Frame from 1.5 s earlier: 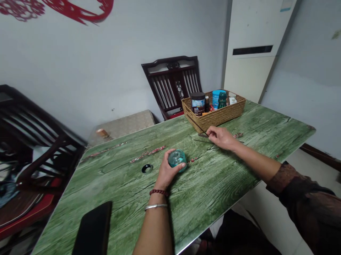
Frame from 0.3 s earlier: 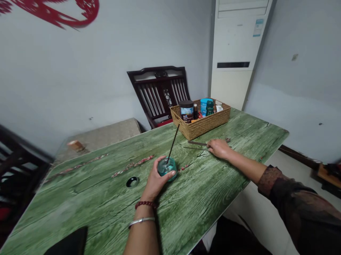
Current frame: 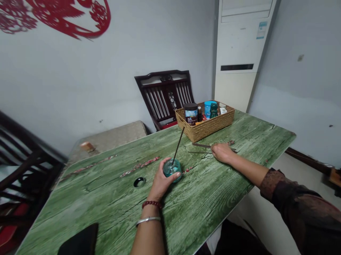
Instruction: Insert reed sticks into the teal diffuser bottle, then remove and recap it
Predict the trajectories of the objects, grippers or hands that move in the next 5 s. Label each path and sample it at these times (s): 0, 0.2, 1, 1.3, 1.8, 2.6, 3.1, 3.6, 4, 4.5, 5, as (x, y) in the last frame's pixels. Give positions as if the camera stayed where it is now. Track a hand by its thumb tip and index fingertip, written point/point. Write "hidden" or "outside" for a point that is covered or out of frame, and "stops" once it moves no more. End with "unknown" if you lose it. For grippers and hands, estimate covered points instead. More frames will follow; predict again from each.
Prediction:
dark reed stick: hidden (205, 146) (166, 135) (163, 138) hidden hidden hidden hidden hidden hidden hidden
dark reed stick: hidden hidden hidden hidden hidden hidden hidden (199, 133) (170, 135) hidden hidden
right hand: (214, 151)/(214, 152) (212, 148)/(211, 148) (166, 143)/(163, 141) (165, 148)/(161, 147) (208, 145)/(205, 147) (218, 151)/(216, 149) (216, 149)/(214, 148) (200, 138)/(201, 138) (167, 143)/(172, 141) (185, 149)/(184, 148) (216, 154)/(216, 154)

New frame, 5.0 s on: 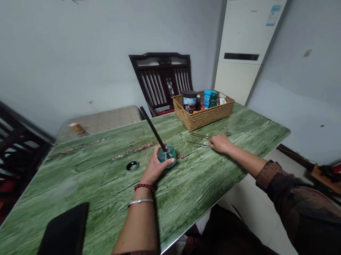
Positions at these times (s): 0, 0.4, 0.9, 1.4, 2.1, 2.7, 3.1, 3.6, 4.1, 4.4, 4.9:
dark reed stick: (205, 145) (199, 131) (159, 122) (158, 127) (158, 127) (158, 127) (158, 127) hidden hidden hidden hidden
dark reed stick: hidden hidden hidden hidden hidden (197, 114) (166, 118) hidden hidden hidden hidden
dark reed stick: hidden hidden hidden hidden hidden hidden (211, 139) (211, 139) (207, 136) (202, 137) (171, 112)
right hand: (211, 144)/(211, 145) (197, 127)/(196, 126) (158, 128)/(160, 126) (175, 140)/(173, 136) (212, 142)/(211, 142) (193, 123)/(193, 121) (161, 130)/(164, 128) (167, 144)/(165, 140) (212, 137)/(213, 138) (206, 138)/(204, 137) (170, 127)/(173, 125)

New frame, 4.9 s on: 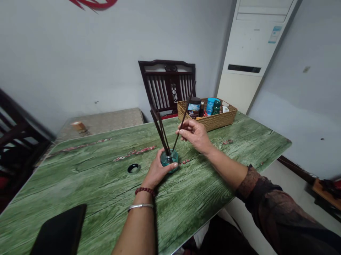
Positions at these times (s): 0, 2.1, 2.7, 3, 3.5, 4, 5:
teal glass diffuser bottle: (170, 160) (161, 138) (161, 138) (161, 138) (161, 138) (162, 140) (165, 165)
bunch of dark reed sticks: hidden (154, 116) (154, 116) (154, 116) (154, 116) (153, 116) (162, 134)
left hand: (177, 163)/(169, 150) (161, 140)/(151, 133) (147, 161)/(133, 142) (151, 162)/(143, 146) (145, 148)/(140, 142) (169, 134)/(160, 128) (171, 170)/(165, 150)
right hand: (177, 131)/(180, 129) (180, 149)/(179, 147) (190, 134)/(185, 116) (183, 149)/(178, 136) (183, 146)/(179, 137) (180, 143)/(176, 140) (157, 143)/(158, 144)

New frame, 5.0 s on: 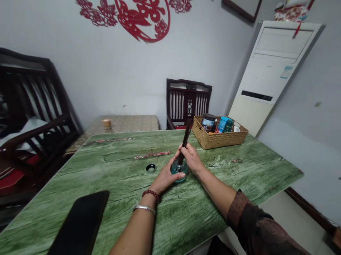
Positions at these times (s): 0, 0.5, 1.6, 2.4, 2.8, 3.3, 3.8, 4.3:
ring-shaped bottle cap: (151, 168) (151, 168) hidden (180, 162) stops
bunch of dark reed sticks: (185, 140) (206, 152) (221, 164) stops
right hand: (181, 147)/(180, 148) (212, 158)/(211, 158) (188, 175)/(189, 157) (174, 182)/(178, 162) stops

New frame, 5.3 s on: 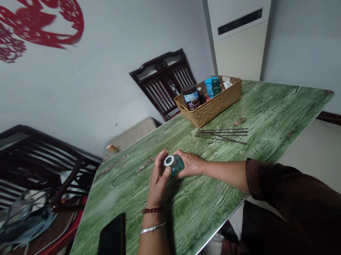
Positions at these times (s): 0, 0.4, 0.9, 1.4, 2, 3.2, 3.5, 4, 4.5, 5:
left hand: (171, 167)/(167, 153) (172, 168)/(162, 152) (175, 165)/(165, 153) (175, 164)/(166, 153) (164, 162)/(157, 155) (154, 198)/(154, 190) (162, 176)/(156, 181) (159, 170)/(153, 176) (176, 164)/(169, 154) (172, 163)/(166, 156)
right hand: (175, 180)/(172, 157) (175, 181)/(172, 158) (176, 179)/(172, 157) (176, 178)/(172, 157) (174, 175)/(172, 149) (207, 158)/(202, 152) (207, 153)/(214, 157) (186, 153)/(191, 148) (176, 175)/(172, 155) (173, 176)/(172, 155)

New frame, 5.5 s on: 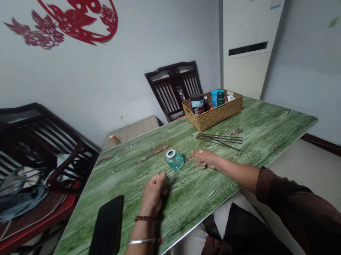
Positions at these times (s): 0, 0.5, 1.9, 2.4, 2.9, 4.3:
ring-shaped bottle cap: (170, 154) (170, 154) (171, 153) (170, 152) (170, 153) (148, 164)
left hand: (164, 172)/(157, 185) (169, 171)/(160, 186) (161, 155)/(163, 144) (160, 154)/(162, 147) (151, 153)/(157, 146) (157, 162)/(150, 161)
right hand: (190, 149)/(202, 158) (185, 162)/(200, 163) (172, 171)/(172, 153) stops

